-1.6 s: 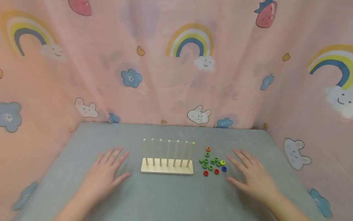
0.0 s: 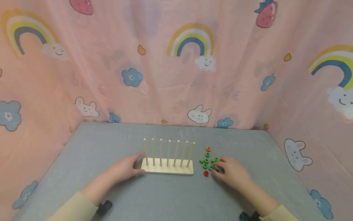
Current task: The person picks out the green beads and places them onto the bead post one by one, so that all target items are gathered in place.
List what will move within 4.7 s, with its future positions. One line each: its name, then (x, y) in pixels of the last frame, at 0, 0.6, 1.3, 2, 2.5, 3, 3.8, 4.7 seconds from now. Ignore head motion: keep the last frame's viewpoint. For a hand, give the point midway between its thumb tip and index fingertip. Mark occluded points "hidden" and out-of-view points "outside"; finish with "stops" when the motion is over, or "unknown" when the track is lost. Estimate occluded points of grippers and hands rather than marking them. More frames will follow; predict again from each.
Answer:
green wooden bead: (211, 168) (211, 167) (210, 167) (210, 163) (208, 155) (203, 145) (195, 141) (192, 144)
right hand: (217, 169) (216, 170) (216, 169) (215, 163) (213, 156) (209, 146) (201, 142) (197, 146)

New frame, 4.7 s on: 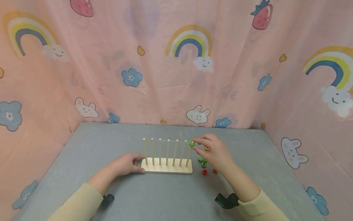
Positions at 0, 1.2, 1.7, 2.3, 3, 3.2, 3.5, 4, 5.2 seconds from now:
green wooden bead: (192, 144) (189, 154) (188, 161) (187, 164) stops
right hand: (197, 145) (194, 156) (193, 163) (192, 166) (203, 157) (211, 157) (220, 158) (222, 163) (223, 162)

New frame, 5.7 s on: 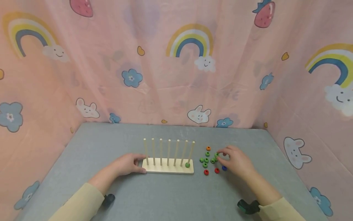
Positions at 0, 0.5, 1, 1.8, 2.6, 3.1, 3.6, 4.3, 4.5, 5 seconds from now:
green wooden bead: (217, 155) (210, 149) (201, 144) (194, 141) (192, 144) (190, 152) (188, 161) stops
right hand: (221, 156) (215, 150) (207, 145) (200, 141) (196, 145) (195, 153) (193, 162) (193, 162) (196, 160) (211, 156)

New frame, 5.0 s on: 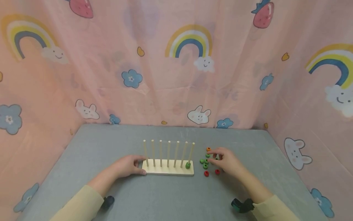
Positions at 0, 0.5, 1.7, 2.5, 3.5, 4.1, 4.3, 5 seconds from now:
green wooden bead: (216, 160) (216, 160) (216, 160) (219, 154) (206, 143) (198, 140) (196, 141) (193, 143)
right hand: (211, 156) (223, 158) (220, 160) (222, 154) (210, 144) (203, 141) (201, 142) (198, 144)

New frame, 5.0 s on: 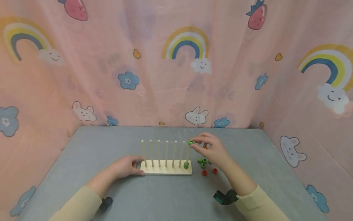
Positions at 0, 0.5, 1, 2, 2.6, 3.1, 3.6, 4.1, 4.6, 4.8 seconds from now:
green wooden bead: (191, 142) (189, 148) (187, 158) (186, 162) stops
green wooden bead: (210, 163) (210, 163) (210, 163) (210, 163) (210, 163) (210, 163) (210, 163) (210, 161) (211, 156) (210, 154)
right hand: (195, 143) (194, 149) (192, 159) (197, 158) (214, 154) (215, 159) (214, 162) (215, 162) (215, 157) (214, 154)

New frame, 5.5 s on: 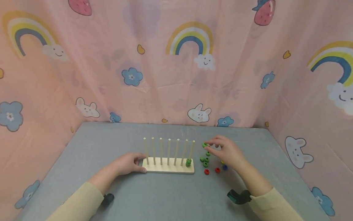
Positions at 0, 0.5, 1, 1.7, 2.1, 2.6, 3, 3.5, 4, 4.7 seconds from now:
green wooden bead: (205, 145) (200, 139) (195, 138) (193, 141) (192, 147) (190, 156) (189, 158) stops
right hand: (209, 146) (205, 140) (201, 139) (197, 143) (197, 149) (195, 158) (195, 159) (201, 155) (216, 151) (214, 152)

